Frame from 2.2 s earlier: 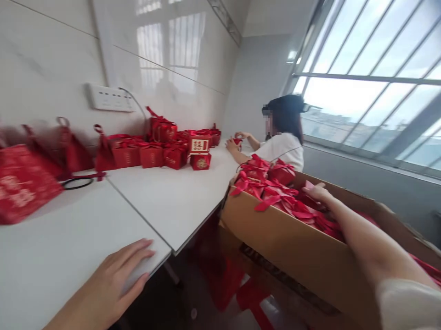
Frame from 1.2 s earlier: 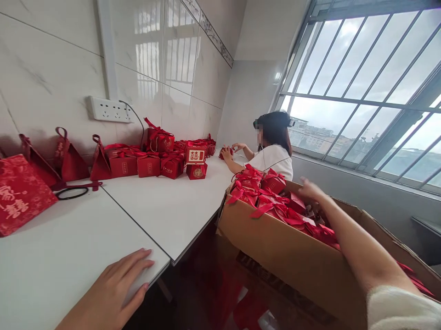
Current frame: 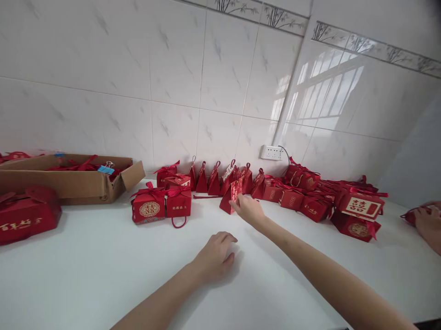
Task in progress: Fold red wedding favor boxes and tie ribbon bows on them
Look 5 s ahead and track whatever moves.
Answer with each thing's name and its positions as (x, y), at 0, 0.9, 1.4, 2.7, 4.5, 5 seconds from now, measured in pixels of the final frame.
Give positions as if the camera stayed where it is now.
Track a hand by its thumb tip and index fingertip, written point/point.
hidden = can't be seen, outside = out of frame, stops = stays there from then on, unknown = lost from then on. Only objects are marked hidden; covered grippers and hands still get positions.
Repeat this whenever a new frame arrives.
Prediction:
red triangular patterned favor box with loop handle: (232, 196) (218, 243) (221, 248) (224, 254) (240, 229) (242, 230)
left hand: (229, 255)/(238, 244) (220, 219)/(218, 215) (223, 223)/(223, 224) (226, 228)/(227, 230) (239, 254)/(232, 222) (239, 249)/(231, 221)
right hand: (233, 201)/(237, 204) (232, 229)/(223, 228) (235, 225)/(233, 223) (233, 229)/(235, 231) (239, 214)/(234, 219) unknown

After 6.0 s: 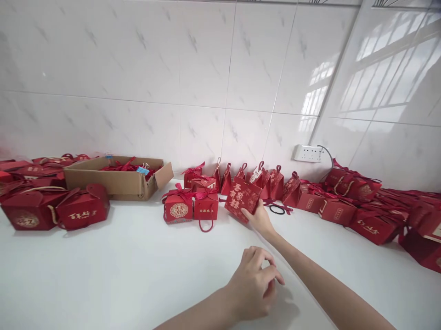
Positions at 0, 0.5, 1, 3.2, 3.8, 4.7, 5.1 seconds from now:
red triangular patterned favor box with loop handle: (243, 199) (226, 189) (230, 188) stops
red square favor box with ribbon and cord handle: (205, 205) (205, 205) (205, 204) (249, 245) (255, 250) stops
left hand: (267, 283)/(280, 283) (265, 276)/(272, 275) (257, 267)/(265, 267) (224, 215)/(230, 216) (246, 236)/(243, 220) (242, 229)/(242, 232) (237, 225)/(228, 233)
right hand: (245, 212)/(253, 203) (229, 193)/(231, 191) (204, 209)/(210, 182) (394, 275)/(380, 279) (276, 225)/(281, 242) (272, 240)/(277, 246) (280, 232)/(279, 253)

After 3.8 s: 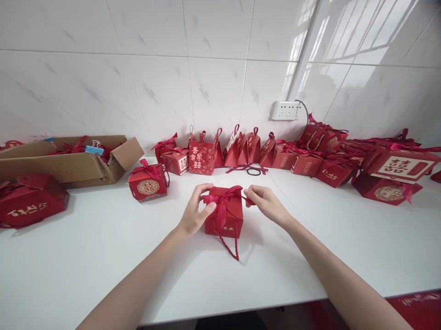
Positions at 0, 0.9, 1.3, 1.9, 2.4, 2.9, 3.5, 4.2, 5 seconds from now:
red square favor box with ribbon and cord handle: (224, 213) (223, 213) (222, 213) (222, 212) (226, 210) (228, 207) (240, 245) (247, 278) (225, 260)
left hand: (214, 202)/(213, 187) (209, 197)/(210, 200) (205, 194)/(197, 203) (211, 217)/(195, 234) (217, 220)/(206, 236) (215, 210)/(204, 218) (112, 198)/(94, 213) (237, 133)/(236, 118) (214, 233)/(219, 233)
right hand: (244, 187)/(250, 201) (239, 202)/(246, 206) (245, 193)/(246, 212) (247, 186)/(249, 202) (244, 192)/(252, 201) (249, 187)/(255, 196) (313, 155)/(323, 168) (252, 90)/(265, 136) (236, 233)/(233, 238)

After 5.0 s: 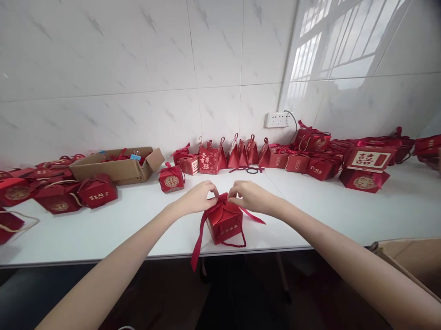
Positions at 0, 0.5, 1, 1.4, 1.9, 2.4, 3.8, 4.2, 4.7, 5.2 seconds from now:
red square favor box with ribbon and cord handle: (225, 221) (226, 221) (227, 222) (228, 223) (230, 222) (227, 221) (212, 225) (211, 223) stops
left hand: (216, 199)/(219, 200) (223, 207)/(221, 205) (224, 207)/(222, 208) (222, 208)/(223, 208) (228, 205)/(229, 207) (217, 163)/(216, 162) (218, 161)/(213, 167) (211, 148)/(212, 157) (209, 160)/(216, 168) (214, 167)/(225, 170)
right hand: (229, 199)/(228, 203) (224, 202)/(224, 206) (228, 202)/(229, 207) (231, 210)/(229, 210) (236, 185)/(244, 192) (249, 142)/(245, 151) (204, 150)/(216, 151) (211, 147)/(217, 153) (212, 168)/(211, 162) (213, 172)/(215, 172)

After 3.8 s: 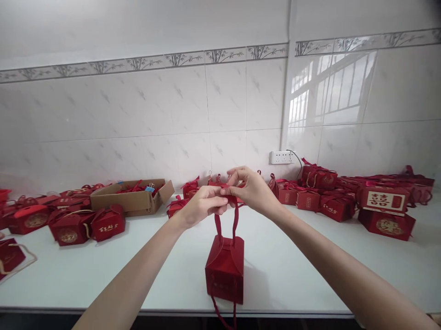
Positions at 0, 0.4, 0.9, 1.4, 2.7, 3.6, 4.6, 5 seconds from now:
red square favor box with ribbon and cord handle: (225, 270) (224, 266) (224, 265) (226, 265) (227, 267) (233, 269) (248, 281) (251, 283)
left hand: (232, 200)/(227, 205) (225, 187)/(226, 195) (223, 198)/(229, 206) (228, 205)/(238, 208) (188, 249)/(190, 235) (210, 256)/(198, 270) (223, 276)/(220, 285) (239, 261)/(230, 268)
right hand: (220, 189)/(230, 191) (225, 186)/(230, 191) (226, 206)/(224, 200) (226, 210)/(228, 209) (286, 259)/(289, 254) (253, 247)/(263, 266) (244, 251)/(240, 260) (242, 248)/(236, 256)

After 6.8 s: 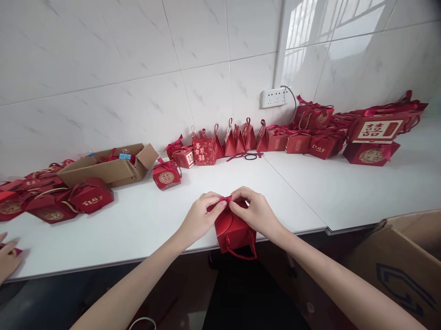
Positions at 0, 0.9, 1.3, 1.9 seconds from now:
right hand: (232, 203)/(229, 205) (230, 202)/(229, 206) (231, 201)/(230, 202) (230, 212)/(229, 212)

